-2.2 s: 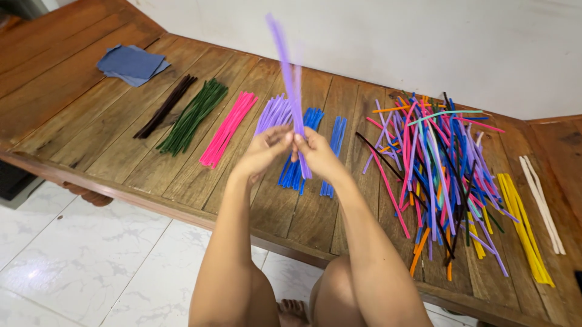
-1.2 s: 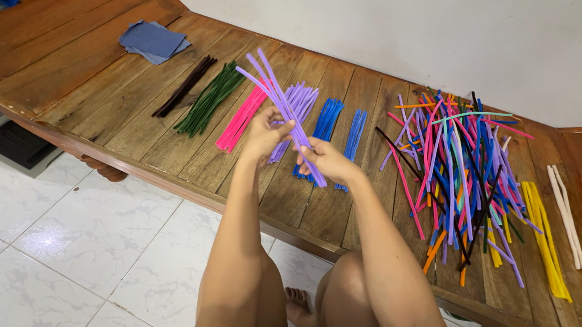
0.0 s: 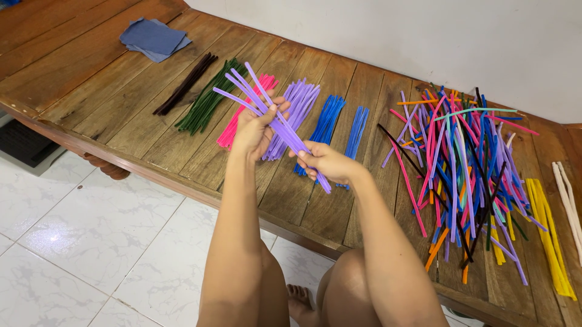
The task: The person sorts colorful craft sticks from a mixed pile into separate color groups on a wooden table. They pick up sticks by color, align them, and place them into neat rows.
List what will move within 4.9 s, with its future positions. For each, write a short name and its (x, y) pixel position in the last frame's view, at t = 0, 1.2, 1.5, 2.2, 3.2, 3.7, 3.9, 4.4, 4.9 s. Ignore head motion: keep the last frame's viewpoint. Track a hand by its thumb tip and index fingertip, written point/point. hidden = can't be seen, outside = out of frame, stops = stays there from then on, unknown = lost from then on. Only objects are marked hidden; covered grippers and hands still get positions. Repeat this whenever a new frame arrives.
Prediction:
bunch of purple pipe cleaners: (281, 128) (282, 137) (282, 136) (285, 133) (286, 134) (298, 121) (297, 115) (284, 115) (282, 116)
left hand: (274, 107)/(273, 93) (253, 93)/(248, 82) (247, 91)/(242, 80) (280, 115)/(269, 91) (282, 117)/(277, 91) (281, 112)/(276, 94) (275, 106)/(272, 95) (265, 107)/(267, 96) (256, 100)/(250, 86)
right hand: (298, 153)/(291, 158) (304, 160)/(301, 169) (305, 162)/(302, 170) (306, 161)/(303, 169) (306, 162)/(303, 168) (310, 150)/(306, 155) (309, 147)/(305, 153) (310, 147)/(309, 154) (311, 149)/(310, 157)

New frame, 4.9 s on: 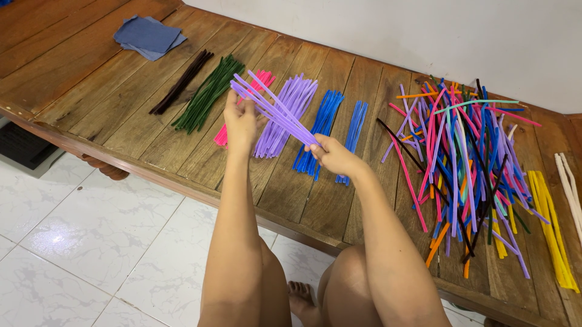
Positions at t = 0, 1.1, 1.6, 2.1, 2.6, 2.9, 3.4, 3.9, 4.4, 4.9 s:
bunch of purple pipe cleaners: (279, 113) (286, 123) (283, 126) (283, 128) (286, 138) (278, 136) (267, 133) (272, 137) (272, 143) (294, 104)
left hand: (252, 97)/(247, 83) (282, 108)/(281, 92) (271, 103)/(271, 88) (269, 100)/(272, 90) (275, 108)/(279, 97) (264, 105)/(268, 95) (250, 103)/(253, 91) (258, 105)/(262, 94) (260, 107)/(265, 97) (270, 121)/(267, 113)
right hand: (309, 146)/(308, 153) (303, 152)/(295, 156) (306, 153)/(303, 161) (310, 139)/(296, 153) (305, 170)/(292, 158) (316, 182)/(309, 175) (322, 164)/(310, 156) (299, 151)/(295, 154) (277, 163)/(269, 164) (288, 102)/(286, 103)

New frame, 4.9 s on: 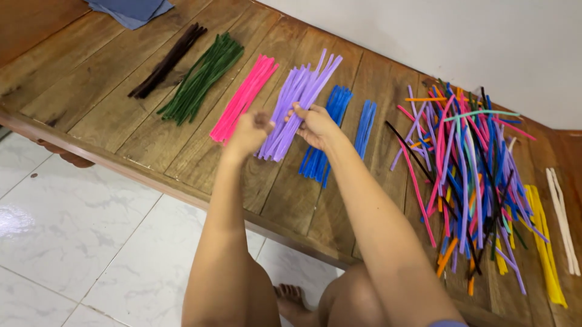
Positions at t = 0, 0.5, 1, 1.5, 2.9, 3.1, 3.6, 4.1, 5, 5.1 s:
bunch of purple pipe cleaners: (301, 106) (288, 109) (290, 115) hidden hidden hidden hidden hidden hidden hidden
single purple pipe cleaner: hidden hidden hidden (299, 106) (298, 112) hidden hidden hidden (312, 102) (313, 103)
left hand: (273, 123)/(269, 113) (283, 124)/(276, 118) (269, 134)/(267, 126) (261, 133)/(261, 124) (271, 140)/(265, 139) (268, 141)/(263, 138) (283, 145)/(272, 142) (278, 146)/(267, 135) (279, 147)/(278, 141) (279, 146)/(279, 142)
right hand: (295, 104)/(291, 105) (287, 103)/(285, 102) (291, 109)/(291, 108) (293, 107)/(292, 107) (294, 103)/(299, 102) (290, 107)/(297, 105) (286, 117)/(292, 109) (295, 113)/(294, 108) (328, 78)/(318, 85) (330, 76)/(320, 84)

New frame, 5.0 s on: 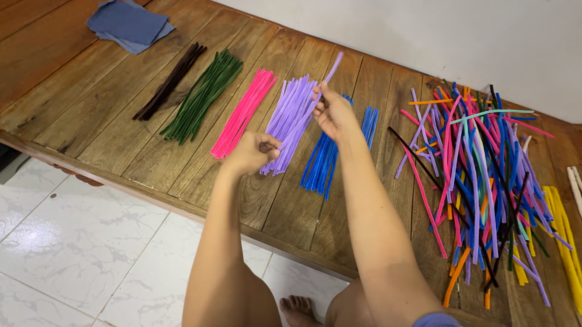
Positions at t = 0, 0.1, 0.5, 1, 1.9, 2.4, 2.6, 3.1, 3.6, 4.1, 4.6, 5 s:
single purple pipe cleaner: (311, 108) (312, 109) (312, 111) (301, 114) hidden hidden hidden hidden hidden hidden hidden hidden
bunch of purple pipe cleaners: hidden hidden hidden hidden hidden hidden hidden hidden (550, 189) (518, 170) (541, 170) outside
left hand: (279, 154)/(279, 148) (279, 154)/(280, 149) (274, 157)/(275, 151) (275, 159)/(274, 154) (274, 156)/(269, 149) (292, 141)/(286, 138) (317, 147)/(310, 144) (373, 177)/(369, 173) (526, 211)/(523, 204) (524, 214)/(520, 206) (513, 213)/(507, 206) (522, 211)/(515, 207)
right hand: (325, 83)/(316, 90) (328, 81)/(318, 89) (338, 78)/(326, 85) (305, 103)/(299, 103) (306, 118)/(303, 109) (324, 105)/(323, 99) (354, 113)/(351, 108) (454, 191)/(452, 185) (537, 224)/(531, 219) (495, 162)/(508, 160) (531, 155)/(529, 153) (564, 206)/(548, 201)

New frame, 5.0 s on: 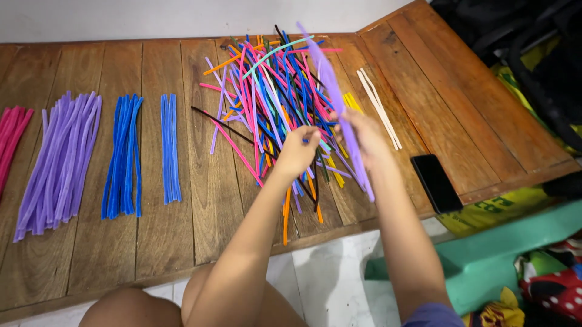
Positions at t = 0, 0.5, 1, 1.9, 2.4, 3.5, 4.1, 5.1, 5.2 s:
bunch of purple pipe cleaners: (339, 111) (323, 140) (318, 154) (320, 162) (313, 161) (306, 171) (321, 174) (306, 160) (305, 158)
left hand: (320, 133)/(319, 131) (316, 140)/(317, 142) (316, 143)/(312, 140) (306, 143)/(306, 143) (304, 148)/(307, 143) (310, 160)/(313, 151) (325, 168)/(332, 162) (313, 153)/(317, 147) (311, 151)/(316, 146)
right hand: (345, 113)/(336, 113) (327, 164)/(322, 163) (330, 187)/(326, 185) (340, 189)/(334, 185) (337, 181)/(331, 179) (332, 180)/(325, 178) (329, 162)/(323, 175) (329, 203)/(322, 199) (330, 203)/(322, 198)

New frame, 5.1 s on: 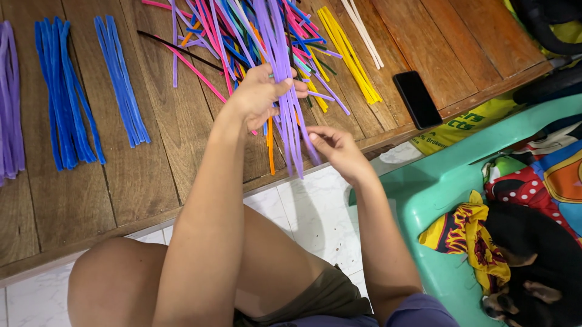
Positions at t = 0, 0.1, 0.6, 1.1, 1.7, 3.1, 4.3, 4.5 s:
bunch of purple pipe cleaners: (284, 84) (282, 82) (278, 80) (278, 81) (279, 80) (272, 79) (276, 80) (276, 79)
left hand: (289, 80)/(293, 73) (287, 78)/(292, 72) (284, 76)/(286, 67) (283, 75)/(285, 65) (282, 73)/(284, 64) (274, 71)/(275, 64) (281, 73)/(282, 64) (281, 73)/(281, 63)
right hand: (312, 137)/(303, 134) (312, 137)/(303, 133) (315, 139)/(307, 138) (313, 136)/(313, 129) (301, 149)/(300, 148) (325, 139)/(324, 136) (307, 142)/(310, 148) (309, 143)/(312, 150)

